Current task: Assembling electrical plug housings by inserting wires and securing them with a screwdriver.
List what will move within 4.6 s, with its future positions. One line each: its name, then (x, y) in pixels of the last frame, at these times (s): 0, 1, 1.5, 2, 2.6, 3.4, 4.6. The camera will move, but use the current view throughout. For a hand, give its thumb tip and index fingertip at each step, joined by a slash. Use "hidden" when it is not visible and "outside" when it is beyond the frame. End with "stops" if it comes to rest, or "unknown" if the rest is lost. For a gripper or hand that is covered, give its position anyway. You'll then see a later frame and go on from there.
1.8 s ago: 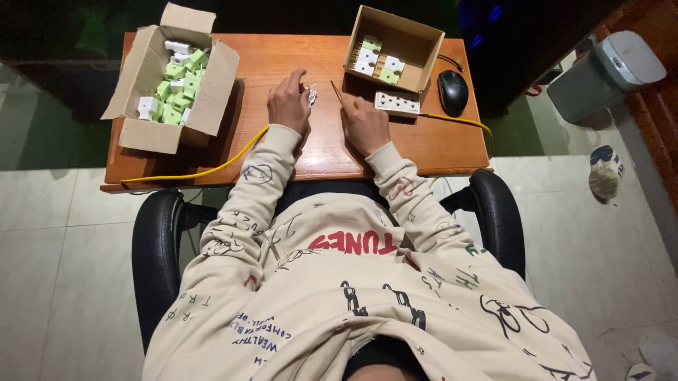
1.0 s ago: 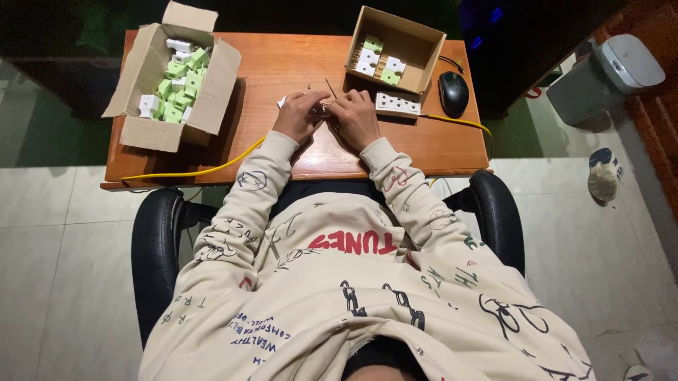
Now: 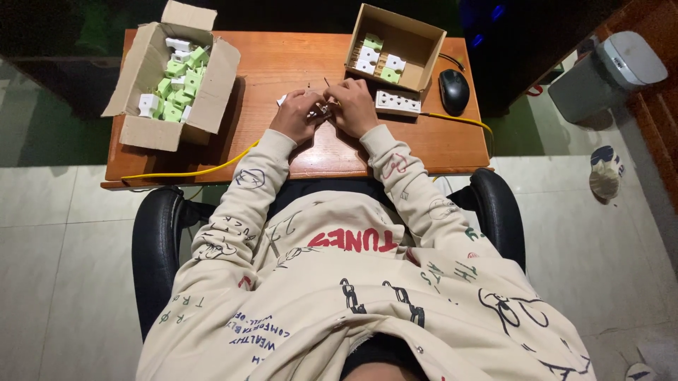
white plug cover: (281, 101) (281, 101) (281, 101) (281, 101) (284, 97) (317, 99) (320, 107)
left hand: (325, 120)/(328, 101) (321, 121)/(320, 112) (316, 118)/(313, 112) (307, 121)/(308, 114) (281, 105)/(278, 88) (314, 109)/(311, 96) (310, 117)/(305, 110)

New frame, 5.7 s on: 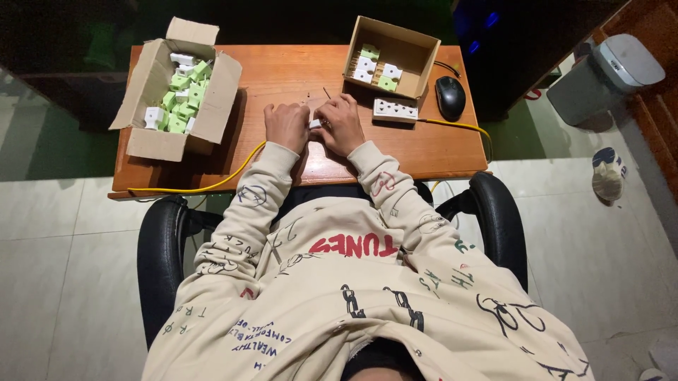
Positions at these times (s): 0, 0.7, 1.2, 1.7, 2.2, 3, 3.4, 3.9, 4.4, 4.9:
white plug with yellow cable: (315, 126) (296, 104) (292, 96) (301, 91) (320, 101) (322, 103) (323, 106) (326, 109) (323, 110) (320, 109)
left hand: (307, 125)/(304, 122) (304, 113)/(298, 102) (298, 103)/(294, 93) (309, 95)/(302, 86) (327, 110)/(321, 100) (330, 112)/(322, 99) (328, 117)/(323, 101) (309, 108)/(310, 107) (310, 105)/(309, 98) (316, 102)/(315, 87)
right hand: (311, 130)/(316, 119) (319, 106)/(321, 95) (298, 91)/(304, 94) (308, 100)/(313, 99) (320, 105)/(320, 106) (322, 105)/(325, 86) (321, 107)/(322, 91) (324, 109)/(325, 96) (321, 111)/(322, 97) (317, 114)/(319, 98)

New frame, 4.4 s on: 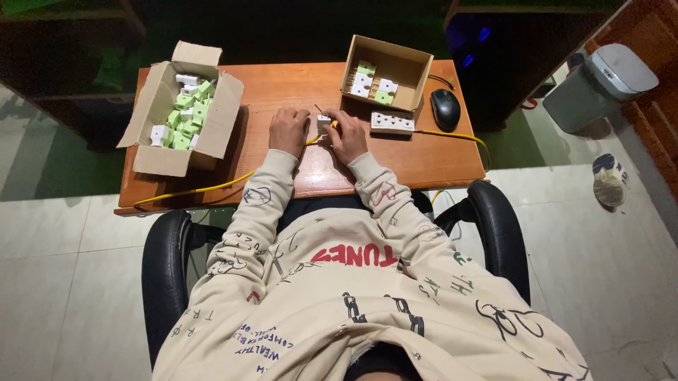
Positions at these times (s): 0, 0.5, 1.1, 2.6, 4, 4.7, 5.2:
white plug with yellow cable: (323, 125) (320, 124) (321, 123) (305, 114) (305, 109) (312, 115) (310, 114)
left hand: (311, 121)/(310, 114) (317, 117)/(315, 103) (316, 120)/(314, 107) (311, 123)/(305, 103) (310, 118)/(304, 99) (316, 124)/(311, 106) (314, 122)/(308, 105)
right hand: (321, 125)/(322, 113) (317, 128)/(319, 113) (318, 127)/(320, 111) (325, 130)/(325, 116) (344, 128)/(343, 121) stops

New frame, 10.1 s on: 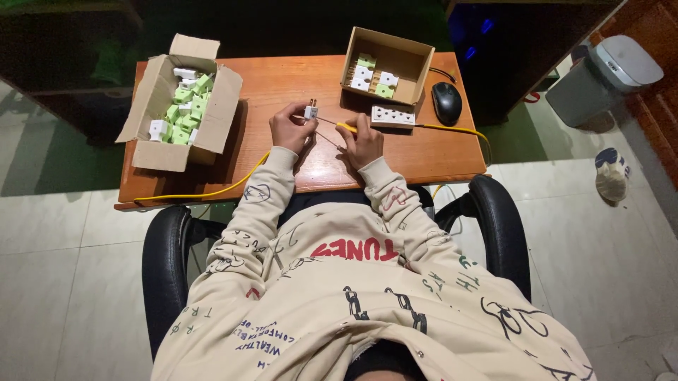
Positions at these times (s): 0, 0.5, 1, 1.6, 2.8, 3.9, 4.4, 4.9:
white plug with yellow cable: (310, 112) (299, 105) (300, 103) (300, 105) (307, 124) (323, 121) (311, 122) (311, 122)
yellow-handled screwdriver: (338, 125) (340, 116) (312, 96) stops
white power strip: (393, 117) (393, 117) (393, 117) (388, 115) (333, 132) stops
left hand: (317, 119)/(310, 101) (303, 110)/(296, 93) (305, 110)/(298, 91) (303, 111)/(294, 90) (306, 129)/(309, 119) (327, 140)/(335, 123) (316, 150)/(305, 120) (317, 147)/(311, 119)
right hand: (335, 126)/(349, 121) (339, 123)/(339, 115) (309, 117)/(306, 108) (372, 118)/(375, 110) (335, 149)/(347, 119) stops

